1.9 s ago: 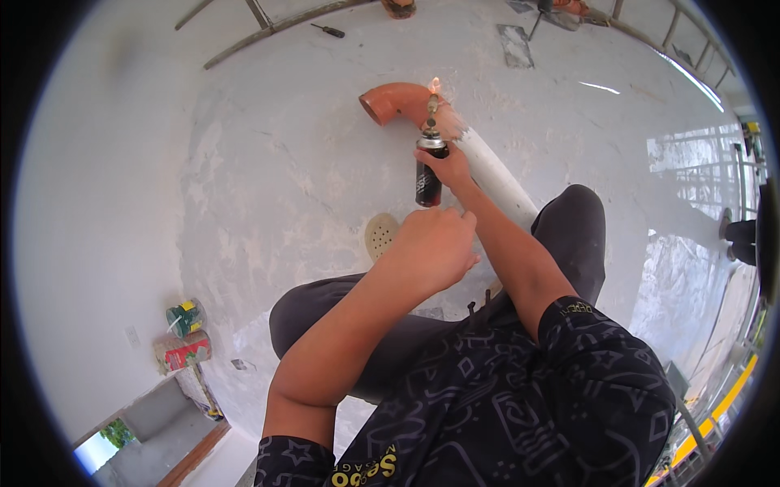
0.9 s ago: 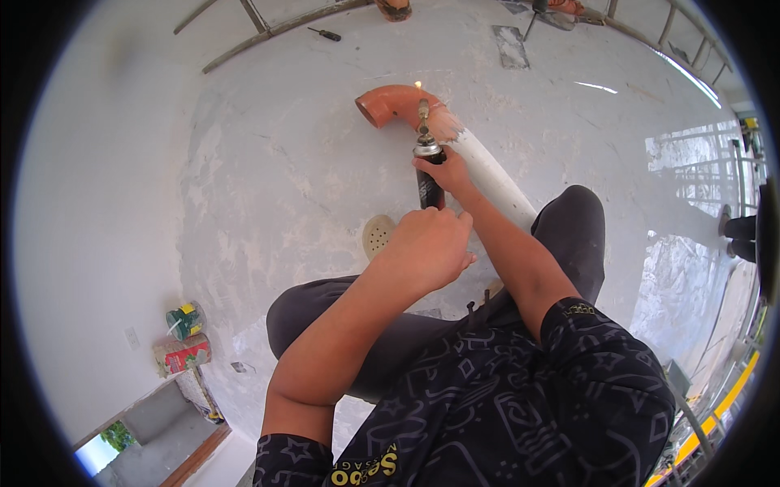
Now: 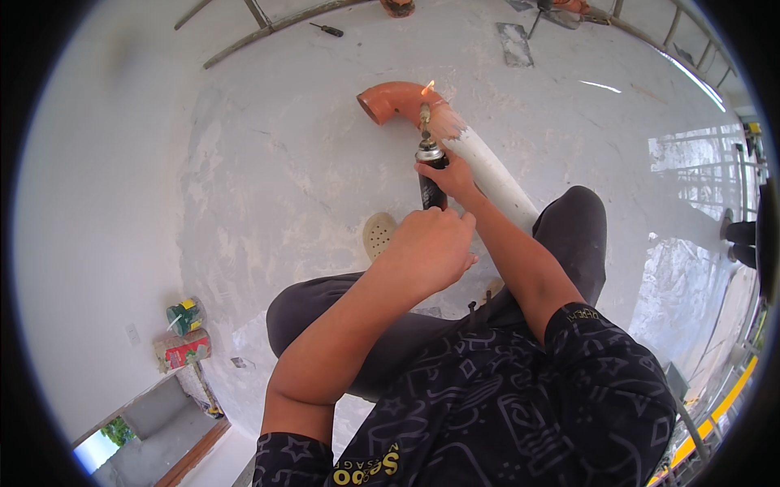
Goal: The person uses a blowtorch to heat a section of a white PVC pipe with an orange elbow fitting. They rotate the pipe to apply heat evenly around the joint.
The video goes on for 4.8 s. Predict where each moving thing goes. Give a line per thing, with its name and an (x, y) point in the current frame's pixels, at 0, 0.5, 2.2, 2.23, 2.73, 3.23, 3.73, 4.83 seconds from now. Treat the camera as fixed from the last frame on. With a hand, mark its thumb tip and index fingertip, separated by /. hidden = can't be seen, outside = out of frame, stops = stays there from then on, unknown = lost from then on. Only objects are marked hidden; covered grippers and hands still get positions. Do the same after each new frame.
blowtorch on a black gas canister: (431, 172) (431, 178) (431, 171) (430, 171) (420, 181) (437, 176) (439, 126) (429, 123)
white PVC pipe with orange elbow: (486, 168) (486, 168) (486, 168) (486, 168) (486, 168) (486, 168) (486, 168) (491, 146)
left hand: (470, 259)/(453, 236) (448, 268)/(437, 266) (470, 258)/(465, 239) (469, 258)/(464, 239) (456, 259)/(452, 240) (457, 239)/(441, 222) (371, 106)/(365, 112) (403, 53)/(409, 49)
right hand: (416, 168)/(433, 155) (414, 175)/(431, 162) (416, 168)/(433, 156) (415, 170)/(432, 157) (404, 183)/(423, 170) (423, 176)/(439, 164) (429, 129)/(442, 119) (419, 123)/(434, 116)

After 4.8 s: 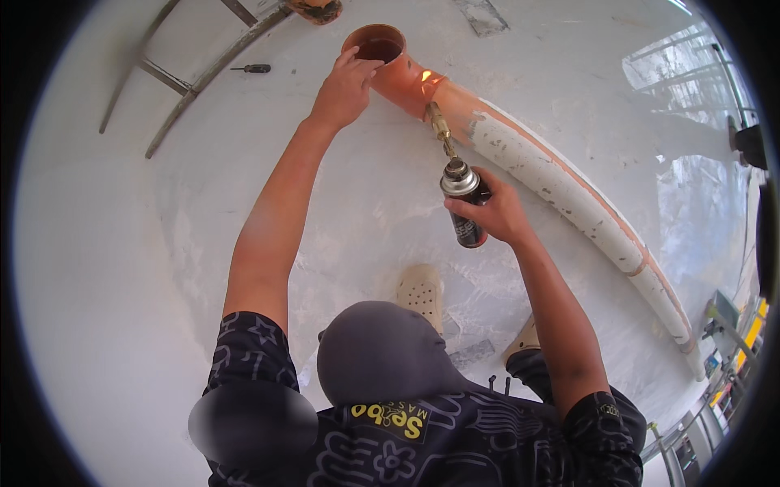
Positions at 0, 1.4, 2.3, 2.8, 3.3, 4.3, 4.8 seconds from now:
blowtorch on a black gas canister: (463, 192) (439, 110) (432, 123) (437, 127) (433, 140) (433, 159) (446, 148)
white PVC pipe with orange elbow: (540, 175) (563, 149) stops
left hand: (370, 72)/(378, 60) (450, 283)/(425, 294) (448, 286)/(427, 299) (451, 287)/(430, 300) stops
right hand: (450, 204)/(464, 173) (422, 105)/(440, 97) (415, 118)/(436, 106) (418, 124)/(439, 112) (415, 140)/(438, 127) (414, 162)/(437, 145) (429, 148)/(449, 135)

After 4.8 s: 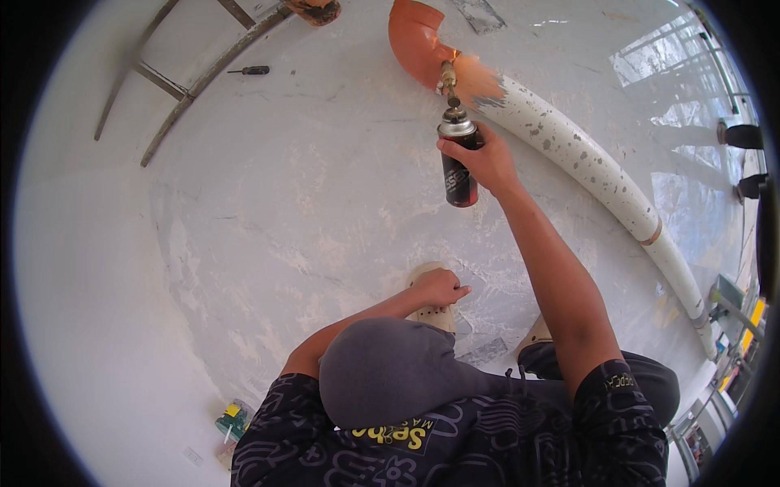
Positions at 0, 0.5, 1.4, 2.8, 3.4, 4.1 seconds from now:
blowtorch on a black gas canister: (458, 146) (464, 141) (473, 143) (463, 168) (462, 167) (455, 164)
right hand: (441, 147)/(460, 133) (447, 141)/(465, 126) (455, 147)/(473, 130) (452, 180)/(472, 157) (452, 183)/(474, 156) (445, 180)/(465, 159)

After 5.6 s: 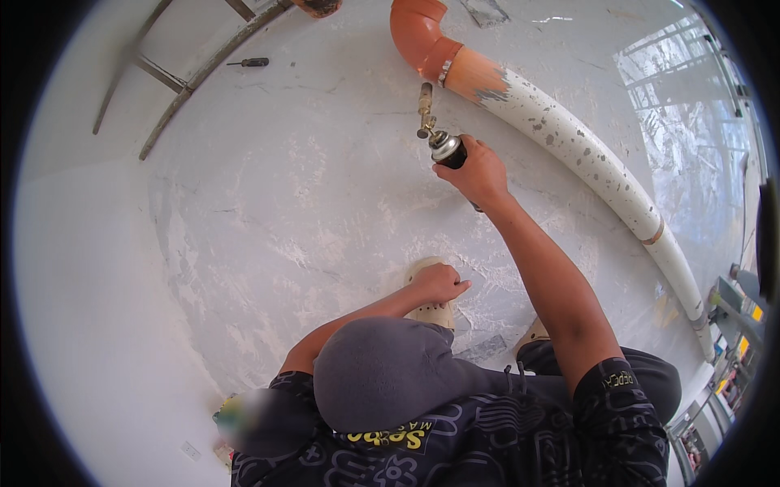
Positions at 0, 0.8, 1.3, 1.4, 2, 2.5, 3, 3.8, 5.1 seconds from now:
blowtorch on a black gas canister: (448, 151) (450, 152) (448, 150) (448, 149) (460, 140) (469, 133) (471, 136) (466, 165) (467, 165)
right hand: (439, 170)/(460, 148) (441, 171)/(463, 145) (437, 170)/(461, 139) (437, 169)/(460, 140) (444, 152)/(465, 129) (452, 140)/(473, 114) (452, 142)/(475, 116) (451, 175)/(473, 151) (460, 183)/(479, 164)

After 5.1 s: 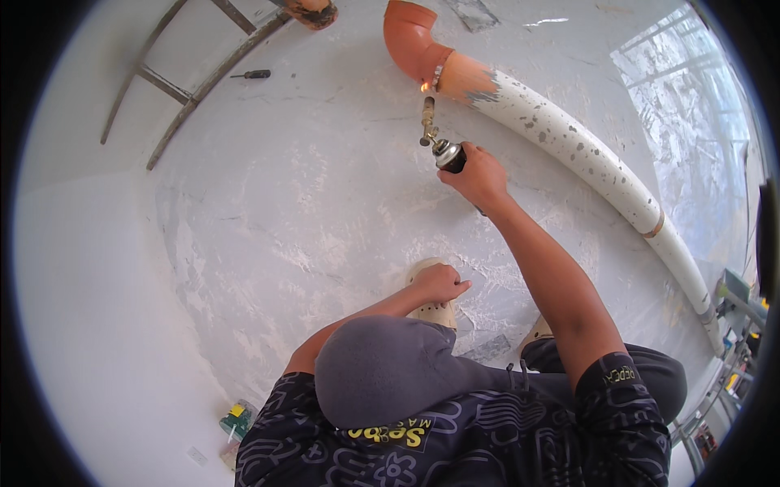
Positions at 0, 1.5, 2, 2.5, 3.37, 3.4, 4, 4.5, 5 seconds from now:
blowtorch on a black gas canister: (450, 158) (516, 87) (508, 79) (508, 163) (560, 170) (566, 173) (619, 472) (594, 321) (583, 308)
white PVC pipe with orange elbow: (564, 139) (564, 139) (579, 70) (632, 125) (725, 318) stops
left hand: (469, 282)/(450, 298) (391, 4)/(380, 10) outside (386, 40)/(388, 35) (386, 198)/(366, 179) (399, 247)/(375, 226) unknown
right hand: (443, 175)/(462, 157) (503, 82)/(513, 74) (504, 94)/(512, 71) (512, 186)/(518, 148) (559, 206)/(563, 156) (567, 210)/(569, 157) outside/(594, 469) (575, 351)/(588, 293) (567, 339)/(577, 276)

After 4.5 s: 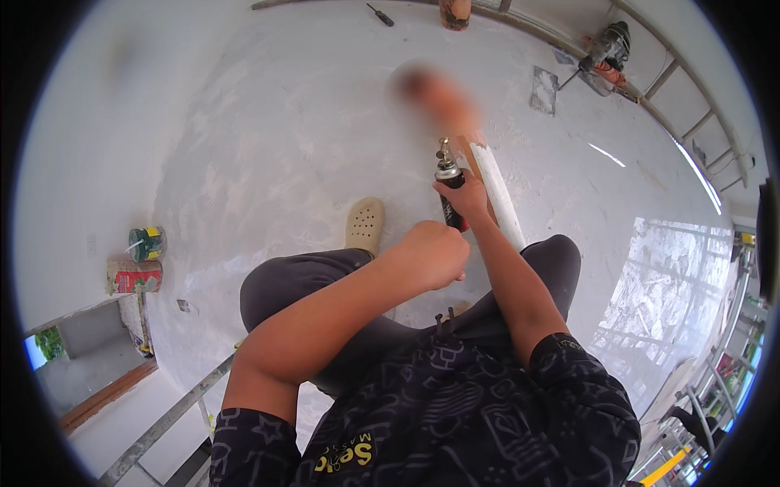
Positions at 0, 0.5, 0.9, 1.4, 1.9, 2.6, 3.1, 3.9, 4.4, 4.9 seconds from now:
blowtorch on a black gas canister: (451, 187) (449, 181) (461, 184) (474, 182) (473, 178) (471, 170) (462, 171) (454, 173) (471, 167) (482, 211)
left hand: (459, 280)/(439, 266) (455, 276)/(443, 260) (457, 284)/(447, 267) (463, 283)/(453, 266) (468, 281)/(459, 264) (467, 281)/(459, 264) (467, 284)/(459, 266) (469, 287)/(461, 268) (478, 289)/(468, 270) (465, 378)/(454, 347)
right hand: (434, 186)/(456, 177) (434, 182)/(455, 170) (445, 183)/(466, 173) (459, 178)/(479, 167) (458, 173)/(477, 163) (458, 163)/(477, 159) (447, 166)/(466, 157) (436, 171)/(458, 164) (455, 162)/(474, 154) (464, 202)/(489, 196)

